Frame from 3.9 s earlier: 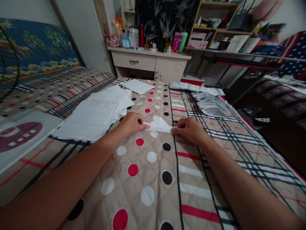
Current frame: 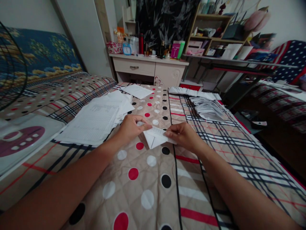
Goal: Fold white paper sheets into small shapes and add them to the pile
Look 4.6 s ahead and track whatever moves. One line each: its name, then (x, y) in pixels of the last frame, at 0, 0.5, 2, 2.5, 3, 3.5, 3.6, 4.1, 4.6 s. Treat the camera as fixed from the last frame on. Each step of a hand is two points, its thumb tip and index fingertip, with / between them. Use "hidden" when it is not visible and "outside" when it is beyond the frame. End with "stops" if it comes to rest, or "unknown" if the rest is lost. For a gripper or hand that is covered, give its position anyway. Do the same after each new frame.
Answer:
folded white paper: (155, 137) (152, 134) (156, 131) (156, 131) (163, 135) (168, 133) (166, 133) (165, 132) (159, 127)
left hand: (151, 126)/(149, 127) (146, 115)/(140, 121) (156, 122)/(155, 131) (155, 122)/(155, 130) (159, 127)/(160, 133) (156, 132)/(165, 130) (155, 133)/(162, 131) (158, 140)/(158, 141) (162, 135)/(159, 131)
right hand: (164, 133)/(167, 140) (163, 139)/(167, 142) (161, 129)/(159, 132) (160, 129)/(157, 132) (160, 133)/(157, 130) (169, 129)/(169, 121) (169, 129)/(169, 121) (169, 132)/(167, 123) (165, 129)/(164, 120)

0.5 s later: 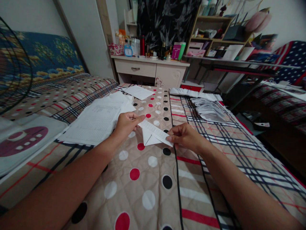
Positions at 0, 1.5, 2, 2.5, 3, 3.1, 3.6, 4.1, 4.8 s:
folded white paper: (153, 134) (157, 132) (157, 132) (164, 136) (169, 134) (167, 133) (166, 133) (160, 128) (161, 130)
left hand: (147, 116)/(141, 121) (157, 122)/(157, 132) (156, 123)/(156, 130) (160, 128)/(161, 133) (157, 133)/(166, 131) (156, 133)/(163, 132) (159, 140)/(159, 142) (163, 135)/(160, 132) (161, 125)/(161, 131)
right hand: (164, 140)/(168, 143) (162, 130)/(160, 133) (161, 129)/(158, 133) (161, 133)/(159, 130) (170, 130)/(170, 122) (170, 130)/(170, 122) (170, 133)/(168, 124) (166, 130)/(165, 121) (162, 137)/(162, 135)

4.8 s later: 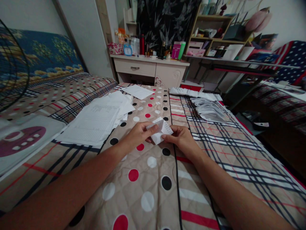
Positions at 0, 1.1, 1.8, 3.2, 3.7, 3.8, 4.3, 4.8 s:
folded white paper: (160, 130) (160, 138) (156, 139) (158, 133) (150, 137) (149, 138) (160, 136) (160, 135)
left hand: (160, 125)/(160, 132) (156, 128)/(156, 131) (162, 131)/(159, 130) (156, 123)/(154, 122) unknown
right hand: (161, 137)/(161, 135) (162, 129)/(167, 141) (157, 137)/(157, 142) (168, 132)/(166, 130) (158, 137)/(157, 127) (156, 139)/(156, 131) (166, 130)/(170, 135) (164, 130)/(168, 133)

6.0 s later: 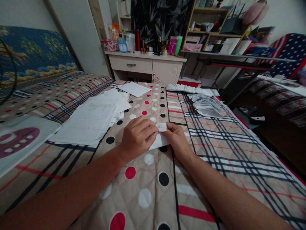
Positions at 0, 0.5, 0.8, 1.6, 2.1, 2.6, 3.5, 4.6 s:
folded white paper: (159, 137) (155, 136) (156, 139) (157, 125) (155, 123) (153, 131) (147, 140) (157, 128)
left hand: (156, 131)/(158, 132) (160, 127)/(155, 126) (161, 131)/(157, 132) (161, 130)/(159, 132) (161, 137)/(158, 141) (157, 125)/(155, 128) (152, 123)/(146, 132) (150, 126)/(146, 124)
right hand: (159, 128)/(160, 132) (159, 128)/(162, 135) (159, 126)/(162, 133) (164, 122)/(165, 126) (164, 122)/(167, 134) (162, 125)/(167, 138) (154, 135)/(164, 145) (165, 125)/(165, 131)

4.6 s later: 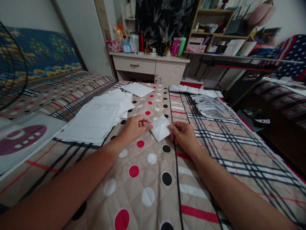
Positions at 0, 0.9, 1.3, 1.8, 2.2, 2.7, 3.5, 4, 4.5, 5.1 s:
folded white paper: (160, 128) (160, 131) (159, 132) (159, 134) (159, 134) (158, 134) (158, 134) (159, 133) (160, 129) (162, 131)
left hand: (153, 126)/(149, 124) (157, 132)/(157, 122) (158, 132)/(157, 127) (152, 132)/(157, 135) (151, 132)/(158, 136) (148, 132)/(156, 137) (150, 137)/(154, 138) (158, 140)/(154, 124) (160, 136)/(154, 133) (163, 136)/(156, 134)
right hand: (168, 126)/(168, 131) (166, 128)/(167, 125) (163, 132)/(164, 130) (169, 135)/(160, 138) (169, 137)/(160, 140) (168, 138)/(160, 141) (168, 139)/(160, 143) (170, 139)/(161, 130) (165, 136)/(162, 127) (162, 134)/(164, 135)

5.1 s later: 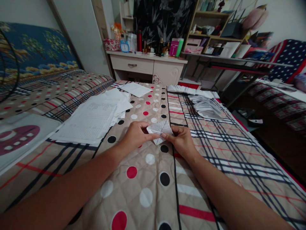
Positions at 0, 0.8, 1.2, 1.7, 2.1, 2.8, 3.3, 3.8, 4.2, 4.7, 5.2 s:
folded white paper: (160, 131) (161, 130) (160, 131) (161, 131) (161, 130) (159, 123) (160, 120) (157, 126) (160, 128) (158, 136) (158, 141)
left hand: (161, 136)/(154, 134) (158, 133)/(155, 125) (160, 134)/(153, 134) (157, 131)/(154, 135) (153, 124)/(155, 136) (162, 138)/(158, 130) (153, 122)/(152, 125) (159, 139)/(162, 136) (149, 118)/(153, 121) (157, 135)/(156, 131) (153, 136)/(157, 139)
right hand: (160, 134)/(162, 135) (161, 133)/(161, 132) (160, 135)/(161, 134) (160, 134)/(160, 132) (162, 133)/(162, 134) (161, 129)/(164, 130) (163, 128)/(163, 142) (161, 130)/(163, 127) (164, 128)/(167, 130) (160, 135)/(160, 131) (165, 138)/(161, 141)

